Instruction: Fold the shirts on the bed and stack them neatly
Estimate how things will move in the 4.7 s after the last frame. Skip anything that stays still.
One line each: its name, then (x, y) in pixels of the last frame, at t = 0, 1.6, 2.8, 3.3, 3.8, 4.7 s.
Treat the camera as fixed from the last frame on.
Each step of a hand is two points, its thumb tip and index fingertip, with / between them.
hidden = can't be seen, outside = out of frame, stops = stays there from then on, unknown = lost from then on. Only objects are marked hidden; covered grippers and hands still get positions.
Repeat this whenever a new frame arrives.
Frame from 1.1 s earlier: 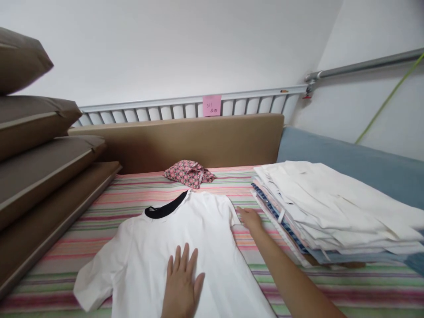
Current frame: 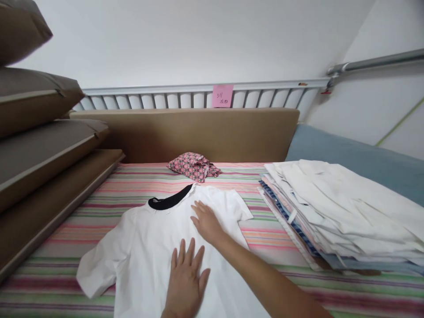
left hand: (203, 269)/(204, 246) outside outside (120, 296)/(121, 298) unknown
right hand: (197, 214)/(195, 203) (271, 285)/(269, 291) (260, 271)/(266, 283) (238, 234)/(240, 238) (244, 244)/(249, 252) outside

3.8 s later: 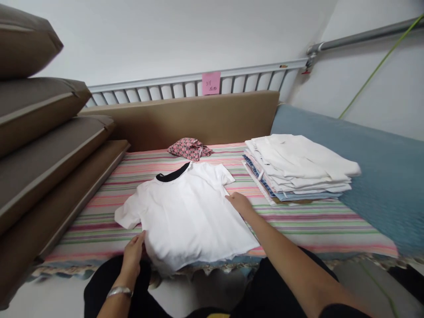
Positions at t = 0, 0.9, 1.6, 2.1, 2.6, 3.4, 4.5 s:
white shirt with black collar: (187, 215) (185, 210) (182, 211) (179, 215) (176, 220) (175, 217) (168, 215)
right hand: (227, 196)/(230, 202) (246, 235)/(246, 234) (246, 240)/(245, 238) unknown

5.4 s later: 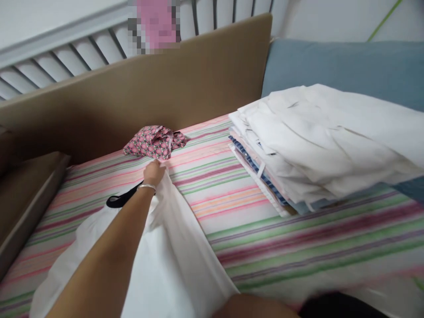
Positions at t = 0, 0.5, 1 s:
white shirt with black collar: (149, 252) (136, 292) (128, 293)
left hand: (165, 167)/(161, 164) (209, 308)/(214, 278) (204, 302)/(198, 270)

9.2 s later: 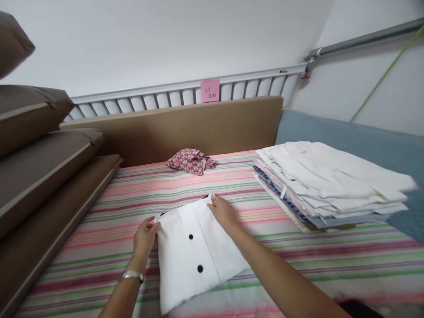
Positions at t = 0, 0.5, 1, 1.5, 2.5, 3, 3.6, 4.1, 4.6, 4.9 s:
white shirt with black collar: (197, 250) (199, 248) (198, 246) (198, 250) (199, 246) (199, 246) (195, 237) (161, 248) (212, 255) (212, 256)
left hand: (159, 220)/(155, 219) (162, 207)/(159, 211) (192, 247)/(187, 229) (159, 213)/(159, 213) (187, 235)/(182, 221) (168, 232)/(163, 224) outside/(126, 314) outside outside outside
right hand: (210, 204)/(211, 202) (216, 201)/(215, 203) (201, 223)/(200, 210) (183, 252)/(181, 233) (203, 218)/(201, 205) (206, 223)/(202, 211) (202, 262)/(187, 253) (148, 215)/(144, 206) (233, 233)/(226, 237) (240, 224)/(235, 220)

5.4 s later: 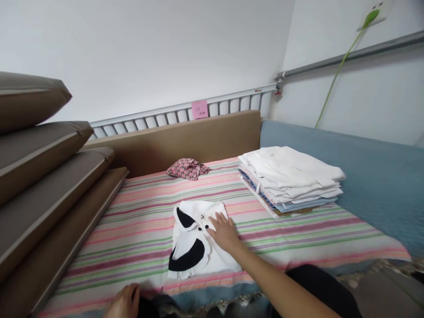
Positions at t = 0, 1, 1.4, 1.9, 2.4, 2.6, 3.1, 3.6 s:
left hand: (137, 289)/(141, 287) (184, 205)/(184, 198) (185, 200)/(183, 203) (173, 201)/(172, 200) (201, 250)/(203, 251) (205, 263)/(202, 254) (198, 260)/(200, 251) (192, 254)/(195, 241)
right hand: (208, 228)/(209, 216) (215, 226)/(214, 216) (215, 225)/(214, 216) (215, 226)/(214, 216) (207, 224)/(203, 215) (191, 232)/(182, 218) (201, 205)/(200, 198) (184, 212)/(184, 205)

